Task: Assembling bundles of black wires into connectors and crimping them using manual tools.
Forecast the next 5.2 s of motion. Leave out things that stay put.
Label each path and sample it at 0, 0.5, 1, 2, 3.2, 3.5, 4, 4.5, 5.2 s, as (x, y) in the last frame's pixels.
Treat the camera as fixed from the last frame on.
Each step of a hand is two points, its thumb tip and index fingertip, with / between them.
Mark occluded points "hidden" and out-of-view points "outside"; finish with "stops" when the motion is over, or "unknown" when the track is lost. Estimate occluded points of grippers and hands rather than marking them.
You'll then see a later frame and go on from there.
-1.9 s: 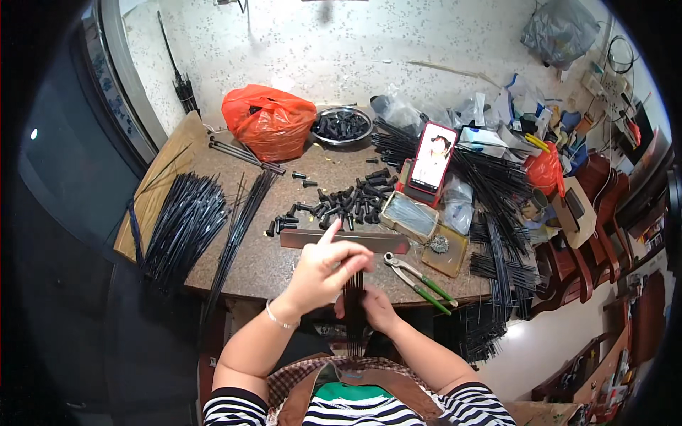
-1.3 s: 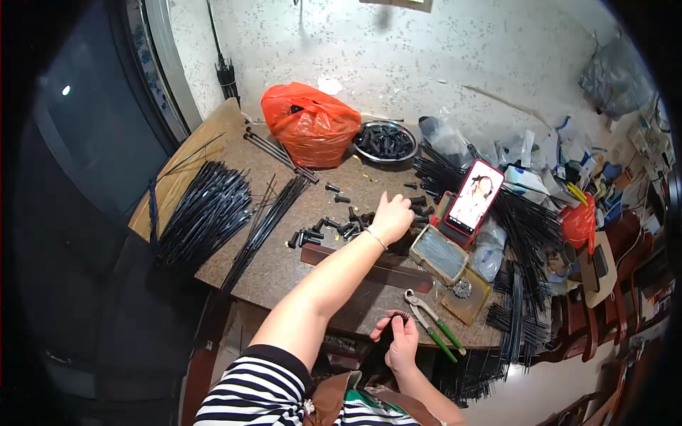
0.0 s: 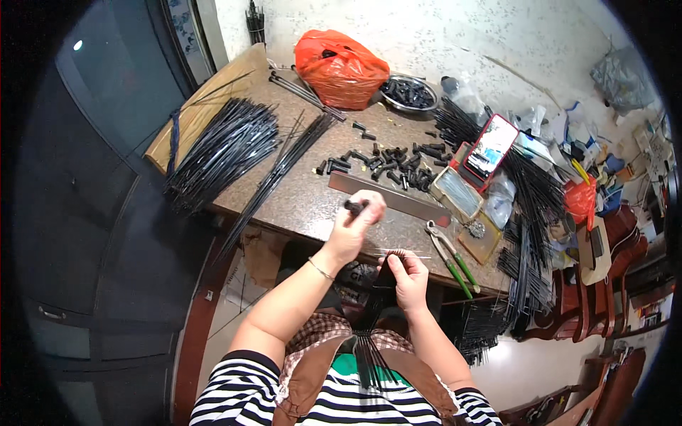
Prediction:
short black plastic connector: (359, 208) (359, 245) (364, 251) (373, 254) (364, 254) (359, 261) (373, 253) (371, 259) hidden
long black plastic connector: (351, 207) (350, 248) (333, 248) (338, 260) (332, 250) (330, 253) (374, 227) (375, 233) (385, 250)
left hand: (384, 217)/(385, 224) (386, 263)/(383, 264) (362, 271)/(371, 260) (373, 283)/(373, 267) (362, 278)/(368, 269) (356, 285)/(354, 275) (389, 239)/(403, 239) (378, 258)/(388, 245) (382, 301)/(388, 268)
right hand: (398, 265)/(395, 261) (394, 264)/(392, 259) (400, 272)/(399, 268) (387, 273)/(395, 265) (376, 277)/(366, 272) (372, 284)/(358, 278) (380, 278)/(375, 280) (379, 277)/(374, 277) (390, 284)/(383, 279)

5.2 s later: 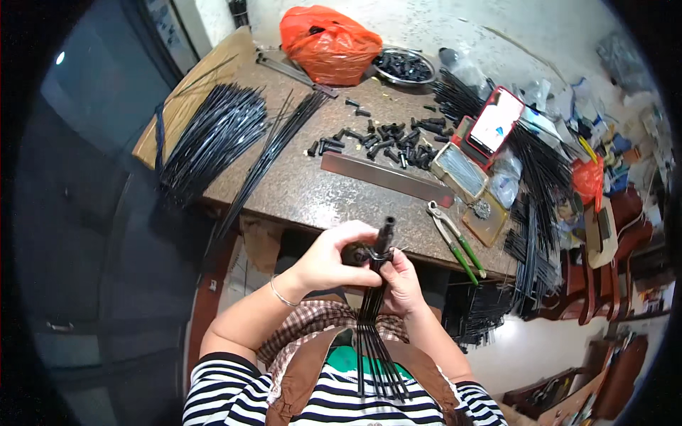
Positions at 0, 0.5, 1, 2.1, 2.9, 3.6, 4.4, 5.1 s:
bundle of black wire ribs: (369, 314) (370, 315) (385, 268) (365, 262) (367, 235) (331, 200) (317, 208) (354, 210)
long black plastic connector: (385, 235) (405, 250) (425, 220) (369, 219) (372, 221) (340, 171) (324, 181) (374, 186)
green-handled pincers: (453, 239) (453, 239) (453, 239) (453, 239) (448, 229) (431, 246) (411, 254) (408, 273)
left hand: (384, 290)/(389, 254) (387, 281)/(395, 266) (377, 291)/(399, 221) (385, 265)/(386, 254) (397, 260)/(390, 245) (401, 274)/(369, 167) (390, 295)/(366, 185) (403, 303)/(403, 212)
right hand: (391, 271)/(385, 265) (409, 281)/(396, 273) (416, 255)/(419, 248) (377, 261)/(390, 254) (461, 276)/(464, 257) (460, 306)/(467, 298) (437, 296)/(442, 273) (418, 326)/(412, 289)

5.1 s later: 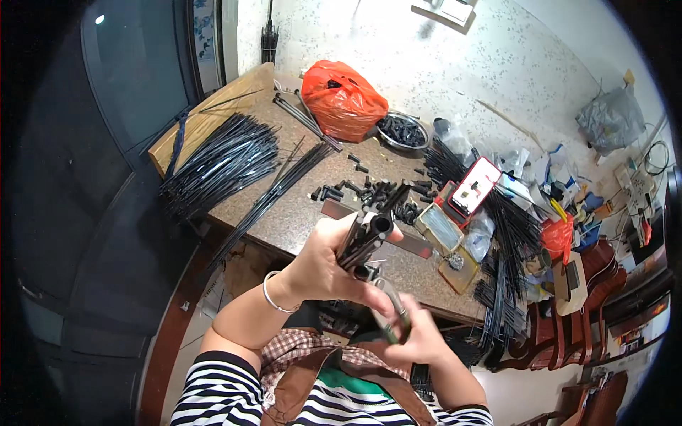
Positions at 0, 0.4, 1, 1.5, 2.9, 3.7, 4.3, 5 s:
bundle of black wire ribs: (359, 245) (356, 240) (346, 234) (331, 252) (330, 234) (360, 244) (356, 245) (337, 257)
long black plastic connector: (378, 228) (375, 218) (363, 212) (329, 230) (343, 217) (379, 225) (374, 227) (333, 247)
green-handled pincers: (390, 311) (382, 316) (374, 308) (374, 311) (375, 299) (383, 318) (385, 316) (460, 246)
left hand: (392, 326)/(398, 252) (390, 319)/(397, 237) (386, 281)/(390, 230) (386, 278)/(376, 232) (367, 263)/(368, 242) (393, 321)/(393, 262) (398, 302)/(380, 268) (381, 307)/(376, 255)
right hand: (396, 358)/(393, 324) (391, 357)/(388, 327) (382, 353)/(366, 324) (374, 342)/(375, 321) (397, 340)/(393, 313) (392, 370)/(380, 350) (397, 357)/(378, 321) (454, 284)/(460, 278)

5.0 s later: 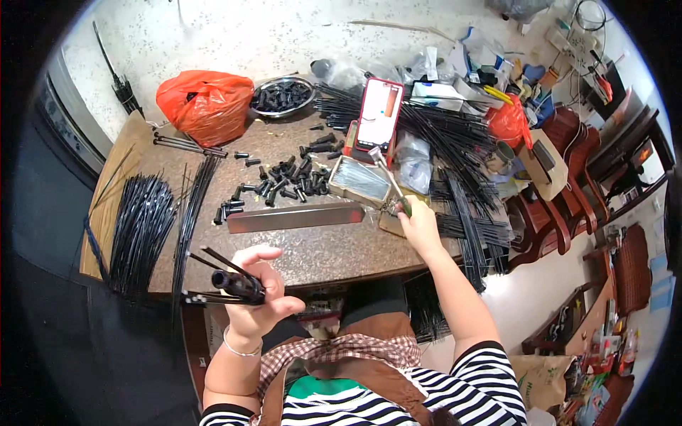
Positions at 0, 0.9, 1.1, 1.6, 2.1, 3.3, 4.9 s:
bundle of black wire ribs: (241, 290) (297, 287) (338, 267) (319, 283) (271, 294) (247, 277) (233, 291)
long black plastic connector: (231, 282) (297, 282) (348, 251) (326, 268) (270, 283) (245, 255) (227, 280)
green-handled pincers: (392, 183) (433, 176) (419, 204) (417, 228) (369, 229) (332, 298) (356, 246)
left hand: (310, 315)/(280, 262) (344, 308)/(331, 272) (389, 294)/(360, 238) (379, 314)/(328, 242) (328, 319)/(308, 252) (321, 290)/(296, 274) (283, 294)/(267, 271)
right hand: (404, 225)/(408, 217) (409, 213)/(417, 208) (381, 268)/(392, 253) (351, 297)/(368, 280) (360, 301)/(358, 283) (363, 331)/(341, 307) (379, 275)/(392, 258)

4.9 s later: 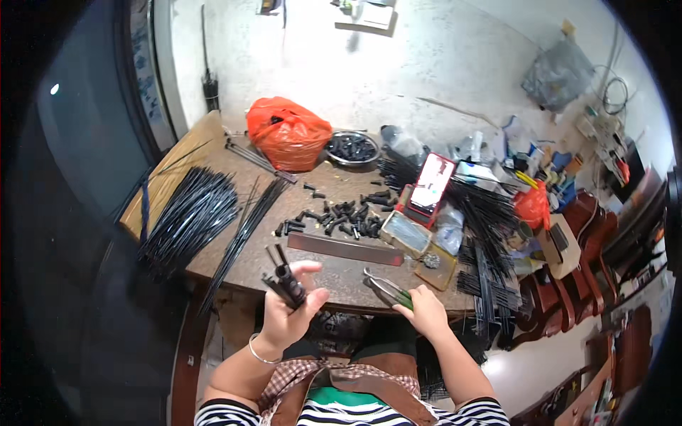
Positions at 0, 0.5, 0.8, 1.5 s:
bundle of black wire ribs: (289, 290) (292, 301) (412, 318) (376, 316)
long black plastic connector: (287, 279) (139, 239) hidden hidden
left hand: (334, 304)/(325, 282) (146, 256)/(168, 268) (316, 319)/(328, 321) (389, 311)/(381, 308)
right hand: (403, 319)/(418, 308) (405, 318)/(416, 294) (566, 303)/(548, 273) (403, 304)/(408, 300)

